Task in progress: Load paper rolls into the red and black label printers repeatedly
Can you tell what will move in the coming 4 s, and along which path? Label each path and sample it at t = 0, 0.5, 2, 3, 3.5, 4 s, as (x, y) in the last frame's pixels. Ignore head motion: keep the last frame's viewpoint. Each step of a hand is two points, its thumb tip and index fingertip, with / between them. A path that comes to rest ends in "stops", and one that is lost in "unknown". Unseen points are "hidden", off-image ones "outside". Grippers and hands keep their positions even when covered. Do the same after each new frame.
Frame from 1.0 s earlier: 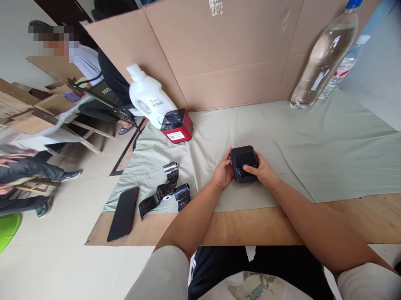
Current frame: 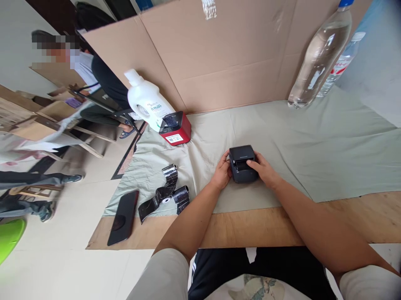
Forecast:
black label printer: (243, 163) (248, 177) stops
black-printed paper roll: (180, 194) (180, 194) (180, 194) (224, 184) (246, 173) (247, 173)
white paper roll with black end: hidden (249, 170) (176, 175) (176, 179) stops
left hand: (232, 159)/(231, 149) (238, 162)/(240, 161) (170, 178)/(174, 172) (230, 190)/(234, 179) (248, 173)/(250, 167) (249, 180)/(249, 175)
right hand: (247, 160)/(247, 150) (255, 151)/(251, 154) (251, 155)/(251, 154) (251, 156)/(250, 155) (251, 155)/(249, 155) (253, 152)/(249, 154)

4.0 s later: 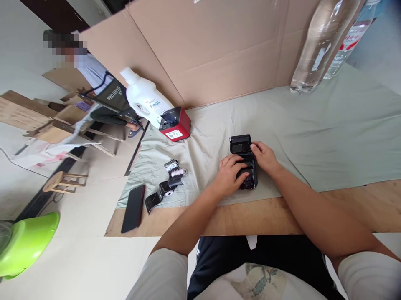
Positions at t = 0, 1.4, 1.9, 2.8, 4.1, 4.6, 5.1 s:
black label printer: (244, 167) (241, 166) (238, 160) hidden (312, 103) stops
red label printer: (175, 124) (175, 124) (175, 124) (175, 124) (177, 124) (235, 141) (249, 154)
left hand: (247, 172)/(247, 167) (236, 161)/(231, 153) (229, 159)/(224, 149) (256, 196)/(259, 174) (184, 123)/(158, 121) (239, 151)/(209, 130) (261, 179)/(231, 156)
right hand: (251, 144)/(248, 146) (238, 162)/(243, 151) (237, 157)/(241, 156) unknown

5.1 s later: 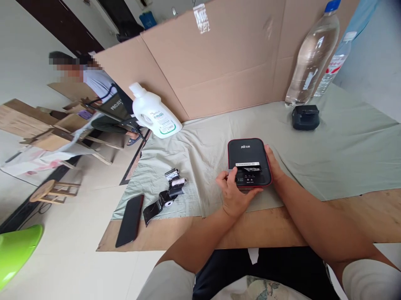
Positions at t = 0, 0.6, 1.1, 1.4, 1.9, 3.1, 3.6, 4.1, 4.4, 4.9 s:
black-printed paper roll: hidden hidden hidden hidden hidden (241, 159) (242, 157) (166, 169) (153, 189) (153, 189)
left hand: (261, 188)/(232, 166) (255, 183)/(230, 163) (226, 165)/(226, 155) (226, 169)/(225, 155) (226, 172)/(216, 152) (241, 159)/(239, 153) (244, 162)/(241, 154) (169, 178)/(167, 168) (156, 195)/(154, 186) (173, 178)/(177, 169)
right hand: (265, 143)/(244, 151) (256, 148)/(250, 139) (248, 168)/(244, 147) (243, 172)/(242, 147) (243, 174)/(251, 138) (250, 160)/(248, 163) (262, 148)/(257, 151) unknown

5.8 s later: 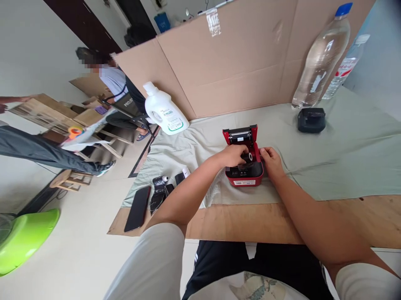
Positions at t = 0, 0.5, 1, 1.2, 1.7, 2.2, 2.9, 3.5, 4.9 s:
red label printer: (244, 165) (245, 165) (245, 165) (245, 165) (245, 165) (246, 165) (245, 164) (245, 164) (182, 133)
left hand: (244, 162)/(248, 156) (246, 161)/(248, 156) (245, 158)/(242, 145) (246, 162)/(234, 131) (249, 170)/(234, 132) (249, 172)/(231, 130) (244, 168)/(240, 158) (230, 165)/(231, 155) (165, 129)/(166, 128)
right hand: (261, 148)/(259, 152) (260, 148)/(259, 151) (251, 160)/(255, 144) (253, 158)/(260, 137) (257, 156)/(264, 134) (264, 152)/(263, 133) (257, 155)/(254, 159) (262, 152)/(254, 153) (244, 165)/(241, 160)

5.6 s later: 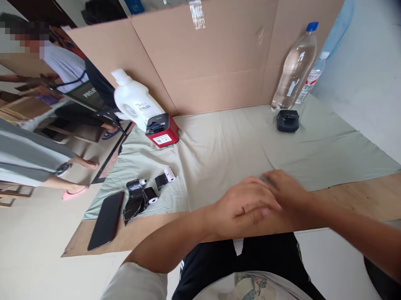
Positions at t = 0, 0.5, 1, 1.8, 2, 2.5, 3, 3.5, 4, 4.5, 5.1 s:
black label printer: (288, 122) (284, 122) (274, 125) (235, 166) (234, 165) (229, 160) (231, 160) (230, 161) (231, 163) (233, 173) (234, 173)
right hand: (263, 184)/(261, 176) (275, 118)/(293, 110) (268, 128)/(284, 117) (245, 146)/(240, 152) (238, 154)/(237, 156) (231, 163)/(237, 147) (231, 164)/(237, 146) (230, 165)/(236, 146) (231, 165)/(237, 144) (239, 151)/(241, 161) (237, 156)/(237, 163)

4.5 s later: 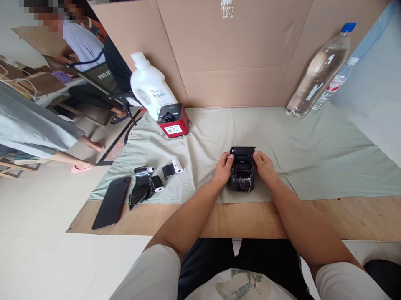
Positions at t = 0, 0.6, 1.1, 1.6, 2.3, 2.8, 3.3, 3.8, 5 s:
black-printed paper roll: (242, 171) (242, 168) (241, 168) (242, 170) (182, 186) stops
white paper roll with black end: (175, 167) (175, 167) (175, 167) (175, 167) (175, 167) (179, 161) (241, 167) stops
left hand: (234, 154)/(235, 156) (242, 167)/(242, 166) (244, 170)/(246, 169) (243, 171)/(247, 164) (179, 179)/(180, 173) (182, 165)/(186, 157) (243, 172)/(241, 166) (238, 170)/(242, 167) (229, 155)/(232, 154)
right hand: (253, 151)/(252, 161) (247, 156)/(246, 162) stops

